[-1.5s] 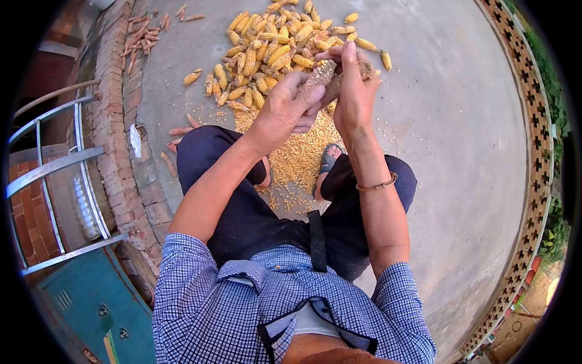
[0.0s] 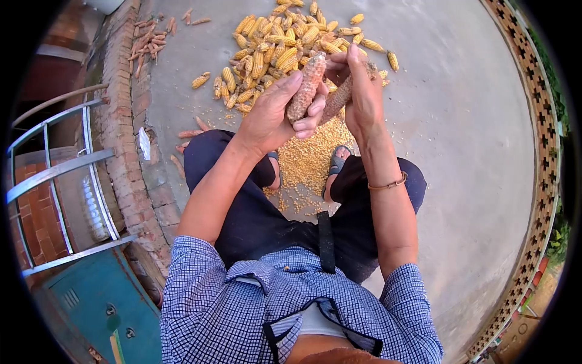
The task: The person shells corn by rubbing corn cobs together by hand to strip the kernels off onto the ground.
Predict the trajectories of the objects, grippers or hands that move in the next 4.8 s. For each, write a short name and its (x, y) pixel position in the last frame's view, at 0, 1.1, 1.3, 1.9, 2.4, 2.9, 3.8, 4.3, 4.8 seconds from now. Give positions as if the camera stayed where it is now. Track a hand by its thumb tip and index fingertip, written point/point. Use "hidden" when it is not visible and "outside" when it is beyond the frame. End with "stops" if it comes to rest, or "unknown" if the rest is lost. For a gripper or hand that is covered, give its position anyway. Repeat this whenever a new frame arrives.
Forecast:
bare reddish-brown corn cob: (344, 93) (355, 95) (352, 95) (348, 97) (339, 104) (343, 96) (334, 99) stops
nearly stripped pinkish corn cob: (306, 87) (303, 72) (292, 73) (287, 74) (281, 73) (284, 85) (283, 97) (292, 102) (289, 106)
left hand: (297, 71)/(326, 89) (287, 76)/(298, 65) (289, 80)/(291, 62) (282, 81)/(289, 63) (282, 80)/(296, 63) (269, 67)/(304, 75) (271, 71)/(300, 98) (284, 72)/(314, 99) (289, 77)/(311, 100)
right hand: (355, 48)/(334, 57) (334, 71)/(330, 61) (329, 75)/(325, 63) (319, 87)/(318, 71) (307, 97)/(307, 92) (313, 81)/(310, 72) (296, 95)/(298, 81) (311, 82)/(305, 76) (313, 83)/(309, 81)

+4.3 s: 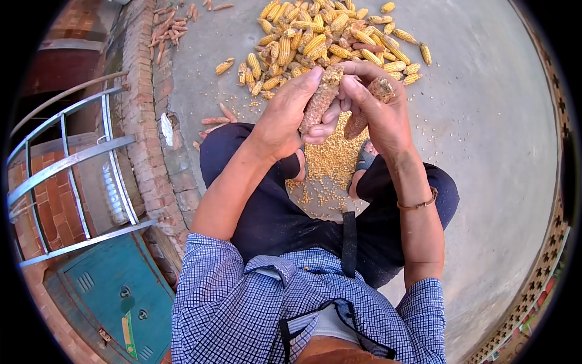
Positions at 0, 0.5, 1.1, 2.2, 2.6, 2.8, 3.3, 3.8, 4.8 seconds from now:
bare reddish-brown corn cob: (368, 106) (371, 104) (377, 107) (370, 107) (365, 104) (367, 103) (365, 108) (355, 123) (418, 105)
left hand: (312, 65)/(346, 97) (318, 72)/(344, 100) (318, 72)/(349, 106) (324, 84)/(341, 98) (334, 98)/(332, 78) (334, 99)/(328, 77) (332, 106)/(321, 94) (329, 111)/(312, 86) (272, 171)/(269, 172)
right hand: (344, 79)/(337, 71) (346, 79)/(341, 76) (352, 82)/(346, 84) (350, 84)/(341, 69) (340, 84)/(336, 69) (341, 82)/(338, 67) (337, 90)/(337, 79) (358, 113)/(360, 110) (404, 103)/(406, 99)

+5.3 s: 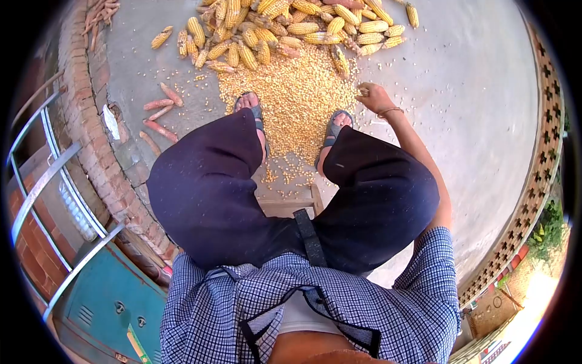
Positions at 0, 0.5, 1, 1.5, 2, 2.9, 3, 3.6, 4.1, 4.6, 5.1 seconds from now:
bare reddish-brown corn cob: (366, 93) (344, 79) (355, 87) (453, 184) (391, 135) (419, 152) (417, 155) (416, 162) (428, 171) stops
yellow corn ear with dark patch: (339, 61) (339, 61) (343, 73) outside (312, 35) (323, 88) (320, 85) (309, 90) (321, 95) (329, 83) (329, 70)
left hand: (253, 106)/(246, 99) (254, 102)/(248, 95) (253, 101)/(247, 94) (520, 282)/outside unknown
right hand: (357, 98)/(358, 88) (343, 80)/(336, 67) (343, 91)/(339, 83) (361, 177)/(358, 167) (404, 82)/(395, 45) (426, 100)/(402, 59) (427, 104)/(400, 61) (425, 114)/(393, 66) (431, 133)/(407, 75) (430, 133)/(412, 82) (432, 137)/(412, 63)

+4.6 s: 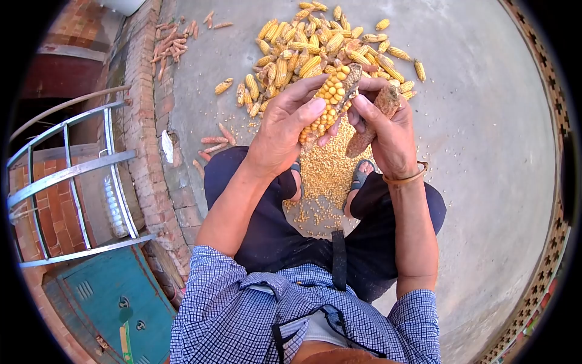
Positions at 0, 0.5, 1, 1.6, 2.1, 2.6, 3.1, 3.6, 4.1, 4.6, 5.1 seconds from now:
bare reddish-brown corn cob: (374, 121) (373, 122) (361, 124) (383, 104) (360, 130) (365, 113) (360, 113) (355, 118) (366, 115) (375, 115) (364, 123)
yellow corn ear with dark patch: (331, 103) (331, 97) (343, 107) (352, 125) (345, 118) (341, 113) (334, 122) (338, 106) (342, 117) (349, 117) (338, 111)
left hand: (320, 102)/(335, 78) (340, 114)/(330, 83) (348, 119)/(339, 100) (344, 118)/(354, 131) (334, 106)/(338, 112) (327, 94)/(346, 106) (330, 103)/(338, 118) (332, 103)/(324, 105) (335, 102)/(347, 122) (353, 131)/(334, 127) (331, 101)/(338, 116)
right hand: (358, 98)/(352, 85) (359, 98)/(351, 78) (377, 78)/(351, 70) (371, 74)/(359, 86) (358, 80)/(348, 80) (359, 75)/(348, 76) (344, 88)/(351, 89) (360, 74)/(348, 74) (366, 75)/(351, 81) (367, 78)/(355, 81) (368, 77)/(351, 75)

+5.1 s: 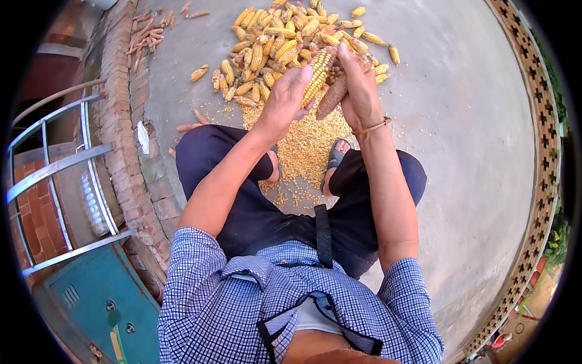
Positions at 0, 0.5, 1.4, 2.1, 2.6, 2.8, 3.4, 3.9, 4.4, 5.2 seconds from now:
bare reddish-brown corn cob: (342, 88) (353, 73) (354, 73) (338, 75) (330, 90) (345, 74) (328, 93) (336, 82) (329, 92) (340, 86)
yellow corn ear with dark patch: (316, 77) (324, 86) (325, 100) (313, 94) (314, 79) (320, 97) (319, 74) (317, 90) (320, 84) (324, 75)
left hand: (310, 66)/(316, 83) (321, 72)/(329, 94) (324, 73)/(335, 89) (312, 71)/(323, 90) (303, 55)/(323, 77) (321, 63)/(329, 86) (317, 71)/(319, 79) (314, 67)/(320, 93) (320, 69)/(318, 80) (327, 75)/(319, 79)
right hand: (345, 46)/(329, 46) (340, 47)/(334, 61) (334, 54)/(341, 56) (318, 57)/(333, 49) (308, 61)/(333, 40) (327, 53)/(336, 52) (306, 56)/(330, 47) (320, 52)/(329, 54) (316, 49)/(314, 54) (333, 49)/(327, 55)

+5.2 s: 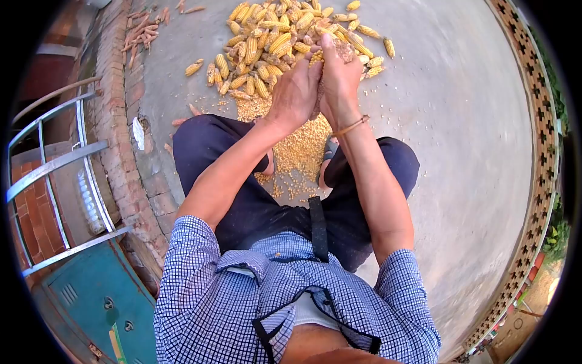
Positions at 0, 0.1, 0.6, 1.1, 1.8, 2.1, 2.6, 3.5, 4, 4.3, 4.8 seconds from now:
bare reddish-brown corn cob: (333, 75) (336, 73) (329, 70) (341, 68) (350, 61) (332, 68) (342, 61) (335, 60) (320, 78) (327, 71) (331, 67)
yellow corn ear with dark patch: (316, 64) (317, 63) (313, 60) (318, 73) (320, 71) (311, 60) (317, 55) (328, 47) (316, 41) (324, 46) (316, 63)
left hand: (320, 64)/(312, 68) (318, 65)/(315, 64) (312, 63)/(293, 67) (319, 66)/(317, 83) (326, 74)/(315, 74) (299, 57)/(299, 69) (314, 59)/(320, 77) (312, 56)/(320, 61) (314, 52)/(316, 68) (318, 61)/(316, 64) (305, 48)/(317, 56)
right hand: (325, 37)/(320, 44) (325, 38)/(322, 48) (339, 26)/(319, 32) (336, 29)/(329, 39) (336, 31)/(326, 42) (337, 25)/(318, 31) (326, 37)/(325, 51) (313, 39)/(321, 51) (307, 32)/(298, 42) (311, 39)/(309, 44) (315, 33)/(312, 49)

